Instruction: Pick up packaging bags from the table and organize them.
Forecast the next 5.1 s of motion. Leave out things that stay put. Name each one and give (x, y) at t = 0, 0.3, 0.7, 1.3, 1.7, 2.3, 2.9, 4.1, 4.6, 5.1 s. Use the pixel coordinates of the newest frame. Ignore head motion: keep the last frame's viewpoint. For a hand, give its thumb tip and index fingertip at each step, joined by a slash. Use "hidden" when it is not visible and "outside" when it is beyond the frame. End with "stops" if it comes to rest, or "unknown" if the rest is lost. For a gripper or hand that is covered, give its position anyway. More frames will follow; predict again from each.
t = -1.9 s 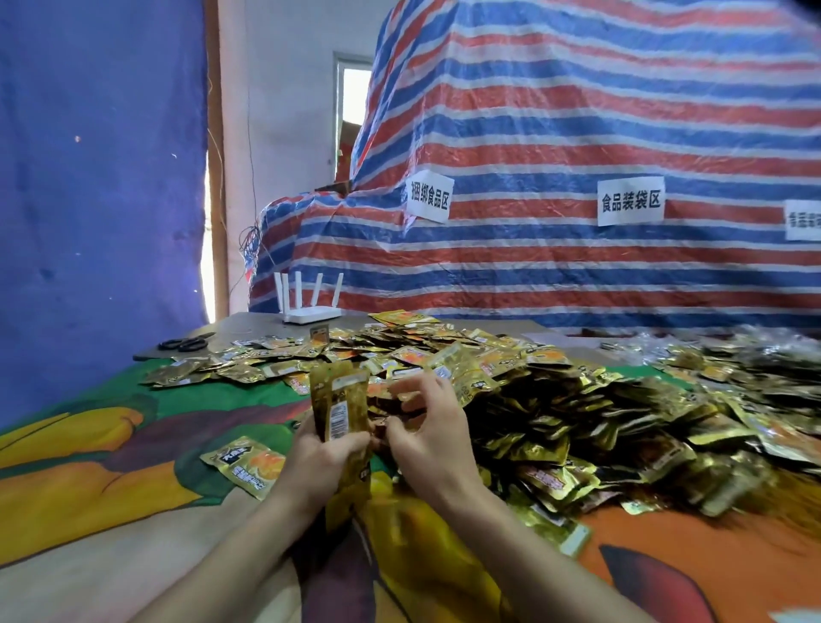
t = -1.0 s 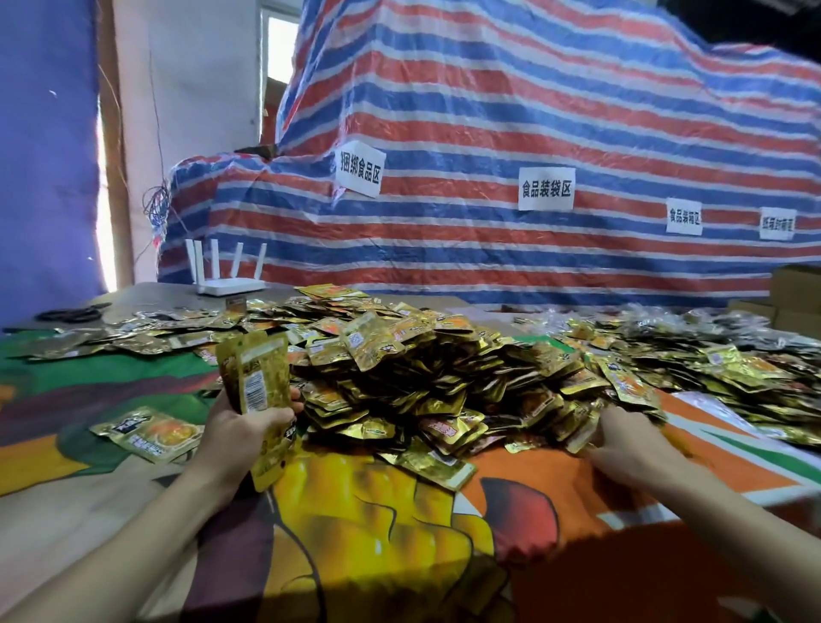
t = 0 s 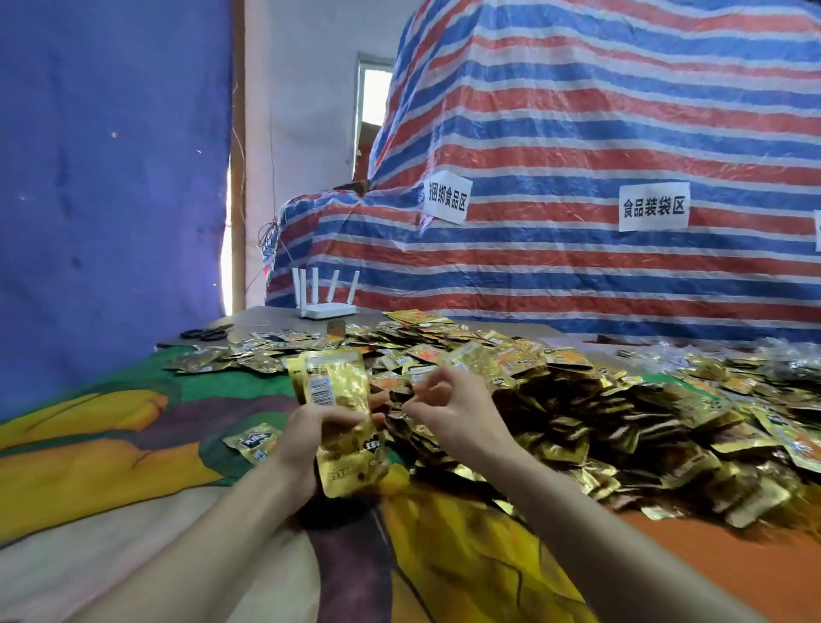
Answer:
stack of gold snack packets: (341, 421) (331, 435) (309, 416) (299, 411) (299, 383) (327, 388) (335, 399) (514, 358) stops
left hand: (363, 422)/(380, 405) (354, 437)/(376, 420) (329, 407)/(351, 383) (315, 402)/(339, 397) (325, 376)/(337, 380) (350, 391)/(368, 385) (355, 402)/(372, 377) (269, 385)/(280, 365) (285, 365)/(292, 338) (285, 357)/(293, 354)
right hand: (408, 404)/(416, 395) (380, 397)/(389, 395) (388, 405)/(378, 408) (378, 397)/(384, 361) (309, 440)/(339, 377) (319, 440)/(350, 367) (351, 401)/(349, 377) (341, 366)/(355, 346) (314, 363)/(370, 340) (315, 374)/(328, 371)

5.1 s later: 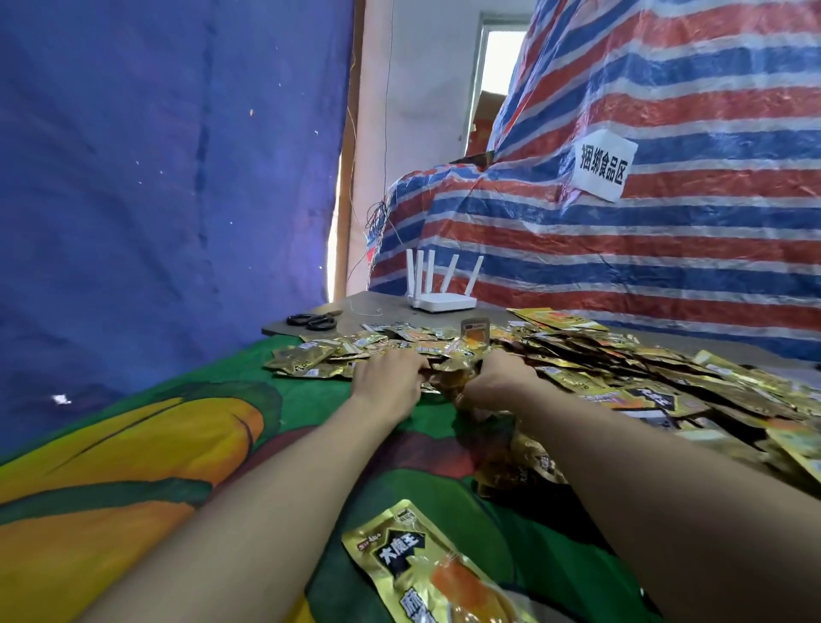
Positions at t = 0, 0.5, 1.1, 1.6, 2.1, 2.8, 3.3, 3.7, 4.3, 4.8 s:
stack of gold snack packets: (443, 375) (407, 341) (346, 417) (338, 430) (420, 367) (613, 564) (600, 503) (637, 510) (671, 561) outside
left hand: (419, 368)/(427, 364) (370, 332)/(363, 345) (320, 463)/(339, 404) (296, 459)/(345, 395) (378, 352)/(355, 377) (592, 543)/(592, 504) (519, 448)/(523, 431) (610, 515)/(591, 454) outside/(681, 557) outside
right hand: (457, 397)/(477, 395) (486, 407)/(497, 406) (484, 390)/(471, 352) (462, 415)/(462, 397) (456, 443)/(467, 392) (612, 542)/(637, 499) (681, 500)/(674, 476) (697, 499)/(633, 454) (779, 444)/(625, 516) outside

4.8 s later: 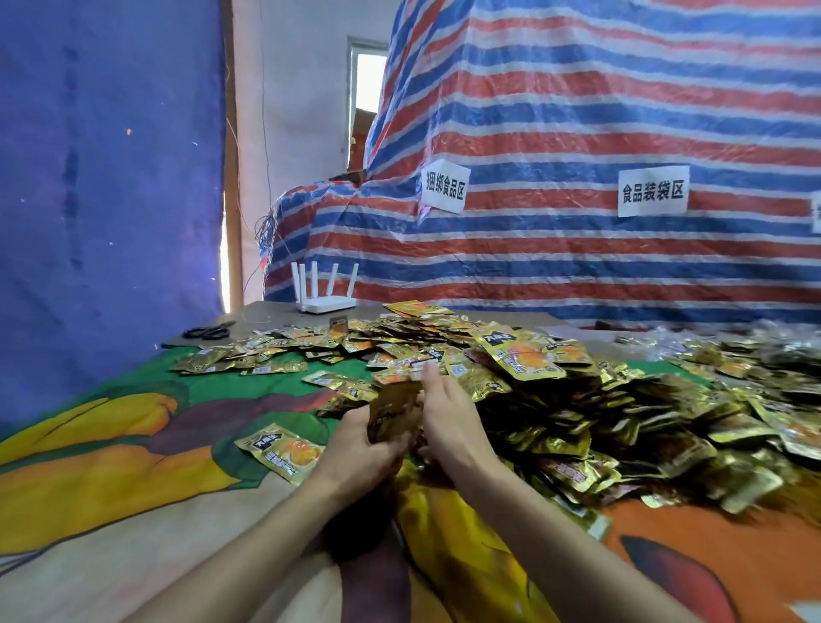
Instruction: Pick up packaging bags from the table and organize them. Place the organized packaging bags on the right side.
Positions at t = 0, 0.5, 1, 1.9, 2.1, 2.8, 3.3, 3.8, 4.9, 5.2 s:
stack of gold snack packets: (396, 414) (430, 443) (439, 448) (425, 450) (408, 434) (345, 422) (355, 435) (333, 409) (352, 406) (375, 414)
left hand: (413, 437)/(415, 426) (453, 452)/(461, 449) (462, 453)/(472, 453) (450, 449)/(459, 432) (437, 441)/(435, 418) (368, 414)/(387, 392) (382, 437)/(402, 408) (344, 386)/(353, 367) (389, 393)/(393, 391) (396, 392)/(413, 394)
right hand: (429, 354)/(406, 384) (663, 455)/(682, 474) outside (595, 423)/(581, 400) (473, 404)/(470, 386) (409, 430)/(397, 430) (455, 395)/(455, 398) (389, 425)/(393, 381) (365, 430)/(373, 390) (379, 417)/(386, 385)

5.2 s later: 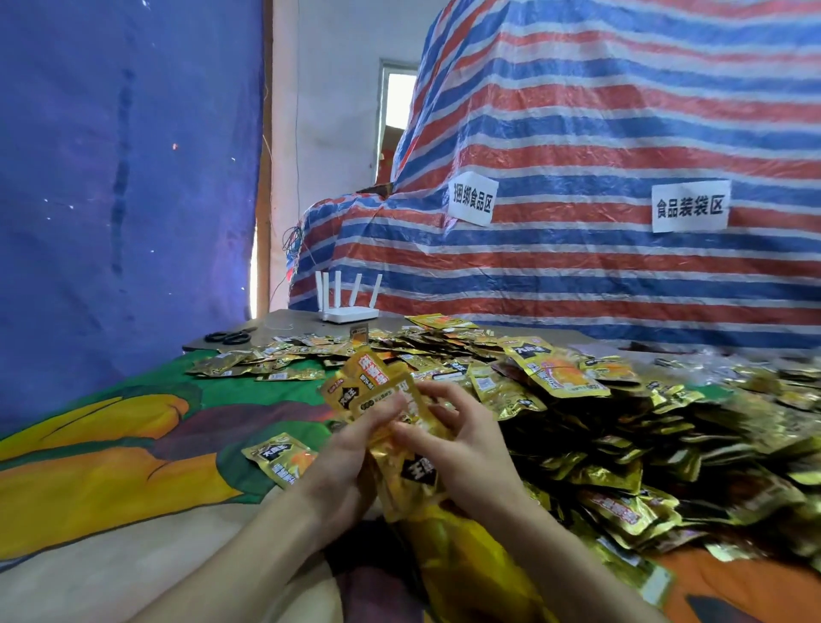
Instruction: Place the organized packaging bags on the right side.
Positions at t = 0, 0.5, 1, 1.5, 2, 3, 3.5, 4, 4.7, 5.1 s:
stack of gold snack packets: (391, 426) (574, 337) hidden hidden hidden hidden hidden hidden hidden hidden
gold snack packet with orange picture: (282, 459) (282, 459) (282, 459) (275, 447) (259, 374) (284, 361) (261, 323) (249, 318) (339, 408) (326, 413)
stack of gold snack packets: hidden hidden hidden hidden hidden (353, 351) (356, 310) (387, 354) (400, 415) (383, 436)
left hand: (415, 403)/(435, 407) (459, 405)/(462, 395) (337, 460)/(341, 425) (301, 468)/(327, 437) (280, 395)/(274, 375) (298, 382)/(294, 362) (293, 330)/(289, 330) (292, 343)/(294, 341) (349, 436)/(342, 393) (339, 426)/(337, 414)
right hand: (396, 431)/(404, 394) (587, 318)/(597, 305) (558, 311)/(586, 312) (351, 387)/(355, 371) (350, 392)/(361, 384) (359, 365)/(359, 358) (360, 314)/(360, 301) (410, 355)/(395, 336) (408, 437)/(404, 396) (393, 458)/(391, 423)

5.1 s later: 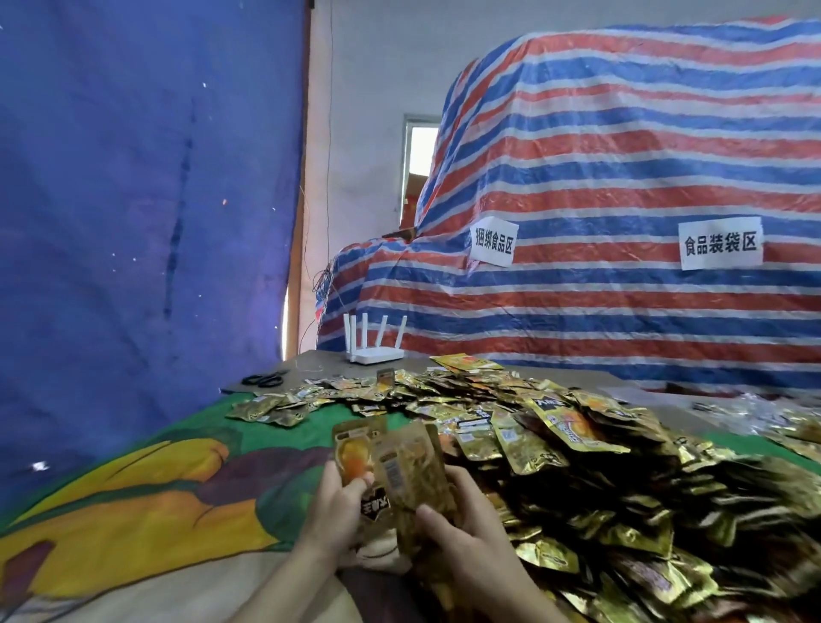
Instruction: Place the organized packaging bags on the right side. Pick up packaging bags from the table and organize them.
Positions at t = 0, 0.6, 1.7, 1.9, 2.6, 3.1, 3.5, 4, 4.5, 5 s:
stack of gold snack packets: (410, 488) (407, 487) (503, 542) (507, 534) (473, 525) (404, 499) (387, 485) (398, 478) (410, 461) (425, 457)
left hand: (368, 476)/(367, 464) (399, 483)/(421, 473) (560, 569)/(549, 551) (555, 580)/(544, 534) (510, 540)/(517, 512) (426, 512)/(450, 500) (412, 499)/(436, 479) (417, 483)/(441, 479) (428, 455)/(427, 453) (436, 452)/(443, 448)
right hand: (420, 512)/(419, 476) (416, 498)/(416, 465) (690, 527)/(698, 507) outside (656, 559)/(665, 575) (455, 467)/(452, 472) (491, 478)/(477, 486) (476, 467)/(473, 418) (404, 522)/(421, 448) (414, 513)/(444, 444)

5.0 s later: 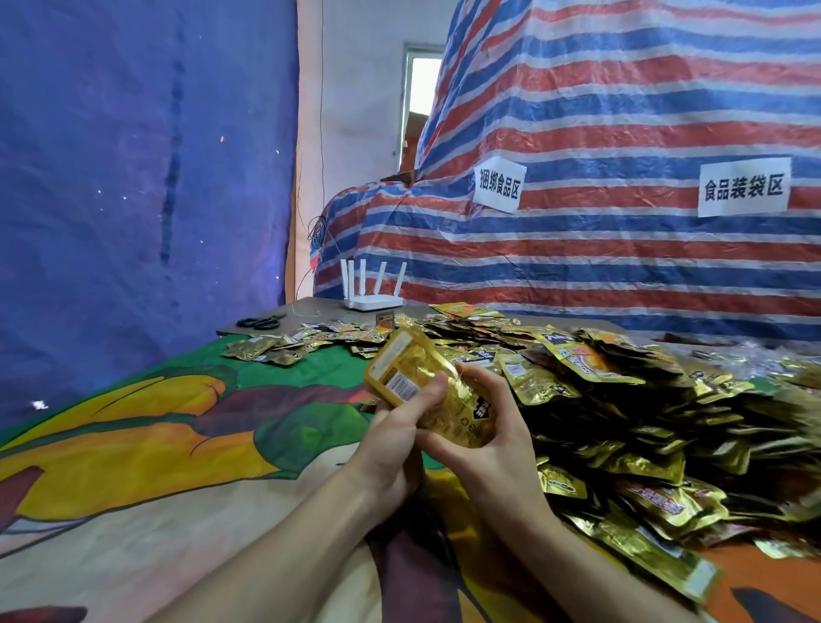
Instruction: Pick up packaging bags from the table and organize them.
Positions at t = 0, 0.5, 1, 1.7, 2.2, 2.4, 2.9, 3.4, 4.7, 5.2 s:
stack of gold snack packets: (430, 389) (427, 407) (399, 437) (418, 439) (418, 439) (418, 439) (418, 439) (418, 439) (418, 439) hidden
stack of gold snack packets: hidden hidden hidden (281, 349) (281, 349) (273, 343) (275, 338) (318, 356) (351, 368) (344, 408)
left hand: (443, 380)/(448, 379) (446, 388)/(460, 391) (294, 383)/(307, 389) (307, 381)/(283, 363) (302, 363)/(273, 342) (293, 358)/(280, 351) (262, 346)/(270, 328) (265, 402)/(273, 379) (326, 394)/(312, 369) (329, 375)/(368, 375)
right hand: (418, 441)/(452, 372) (430, 416)/(450, 375) (404, 431)/(420, 425) (368, 372)/(370, 346) (351, 354)/(373, 323) (347, 351)/(370, 335) (356, 340)/(355, 341) (345, 313)/(342, 314) (424, 343)/(420, 338) (367, 369)/(360, 352)

